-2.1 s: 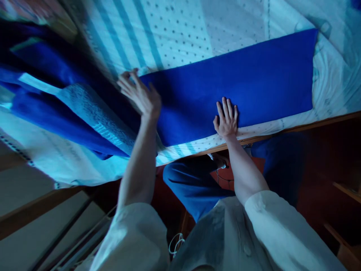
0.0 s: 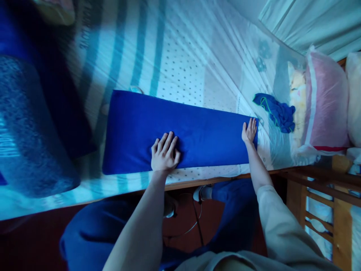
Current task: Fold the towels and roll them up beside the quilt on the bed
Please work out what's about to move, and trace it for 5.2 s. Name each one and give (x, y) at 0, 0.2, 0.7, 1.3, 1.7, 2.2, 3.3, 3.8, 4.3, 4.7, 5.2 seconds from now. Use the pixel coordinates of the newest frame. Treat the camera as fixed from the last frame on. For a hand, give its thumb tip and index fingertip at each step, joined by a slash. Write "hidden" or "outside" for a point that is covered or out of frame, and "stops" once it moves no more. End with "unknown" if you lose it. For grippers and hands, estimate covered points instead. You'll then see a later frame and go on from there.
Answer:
blue towel: (185, 135) (185, 135) (185, 135) (185, 135) (185, 135) (188, 135) (200, 149) (201, 160) (220, 144) (211, 173) (206, 148)
left hand: (178, 150)/(179, 134) (178, 150)/(179, 135) (178, 149)/(179, 135) (178, 150)/(177, 136) (177, 148)/(178, 138) (203, 119)/(207, 117) (228, 152)/(216, 138) unknown
right hand: (246, 122)/(251, 118) (249, 119)/(255, 116) (221, 151)/(216, 154) (197, 159)/(196, 165) (200, 160)/(195, 168) (198, 161)/(193, 168) (247, 217)/(237, 208) outside/(325, 232) outside outside/(318, 247) (318, 196)/(305, 177)

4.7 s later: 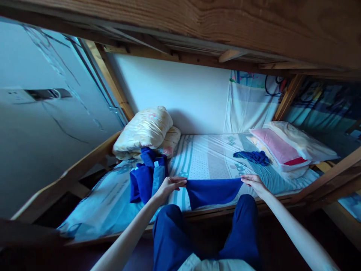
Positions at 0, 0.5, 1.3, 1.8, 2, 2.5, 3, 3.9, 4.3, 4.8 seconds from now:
blue towel: (213, 191) (210, 181) (207, 183) (208, 184) (208, 184) (208, 187) (208, 189) (207, 188) (207, 186) (206, 185)
left hand: (187, 180)/(187, 179) (190, 161)/(188, 162) (190, 198)/(191, 197) (189, 201)/(189, 199) (189, 203)/(188, 200) (193, 192)/(192, 190) (196, 174)/(194, 174) (193, 172)/(192, 169) (196, 172)/(192, 166) (200, 172)/(197, 168)
right hand: (240, 179)/(239, 176) (228, 161)/(229, 160) (225, 194)/(223, 194) (226, 196)/(225, 197) (225, 197)/(224, 198) (222, 188)/(221, 188) (219, 177)/(219, 174) (219, 170)/(219, 166) (217, 169)/(219, 165) (213, 172)/(215, 165)

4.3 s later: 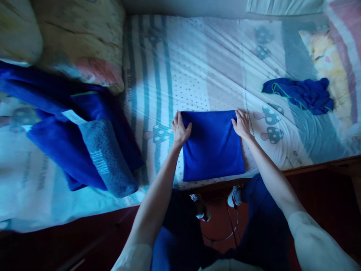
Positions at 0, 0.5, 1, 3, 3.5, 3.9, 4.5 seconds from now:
blue towel: (212, 145) (212, 145) (213, 144) (214, 155) (214, 156) (214, 152) (213, 149)
left hand: (190, 124)/(181, 111) (198, 125)/(192, 114) (197, 149)/(190, 137) unknown
right hand: (231, 118)/(234, 109) (223, 124)/(227, 111) (227, 138)/(231, 127) (245, 173)/(247, 175) (245, 175)/(242, 169) (243, 169)/(242, 165) (241, 159)/(241, 158)

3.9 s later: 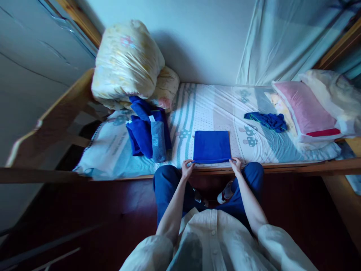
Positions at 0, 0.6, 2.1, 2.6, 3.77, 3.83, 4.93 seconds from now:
left hand: (195, 161)/(193, 161) (194, 157)/(193, 158) (198, 165)/(200, 156) (199, 159)/(201, 157) (193, 167)/(196, 161) (193, 166)/(196, 160) unknown
right hand: (229, 159)/(230, 158) (229, 155)/(229, 156) (227, 162)/(224, 156) (227, 159)/(223, 155) (230, 162)/(227, 159) (229, 161)/(227, 158) (227, 156)/(228, 156)

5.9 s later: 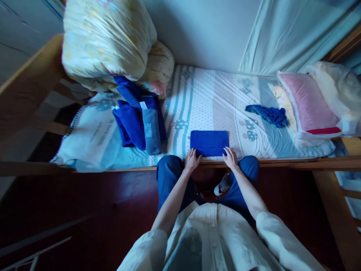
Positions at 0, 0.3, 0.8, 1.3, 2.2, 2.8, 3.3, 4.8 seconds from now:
blue towel: (210, 143) (210, 143) (209, 143) (210, 148) (210, 146) (210, 146) (209, 146) (209, 152)
left hand: (200, 155)/(196, 148) (196, 157)/(196, 148) (194, 154)/(197, 148) (194, 159)/(197, 155) (191, 150)/(191, 148) (190, 150)/(190, 149) unknown
right hand: (224, 153)/(223, 147) (226, 155)/(224, 148) (226, 152)/(223, 149) (227, 157)/(225, 156) (227, 150)/(228, 150) (226, 148)/(228, 150) (226, 147)/(228, 149) (224, 156)/(221, 155)

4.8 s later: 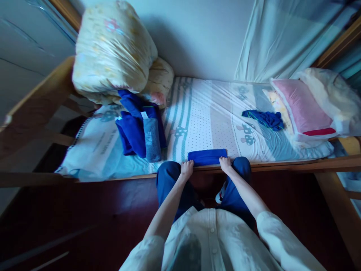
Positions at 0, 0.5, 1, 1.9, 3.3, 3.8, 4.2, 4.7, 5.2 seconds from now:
blue towel: (208, 157) (206, 155) (206, 154) (207, 151) (114, 141) (122, 145) (121, 146) (126, 142) (126, 142)
right hand: (222, 161)/(219, 160) (223, 155)/(223, 150) (220, 151)/(225, 149) (214, 155)/(215, 143) (76, 147)/(92, 141) (92, 149)/(102, 145) (91, 150)/(103, 143) (183, 158)/(189, 152) (235, 163)/(234, 163)

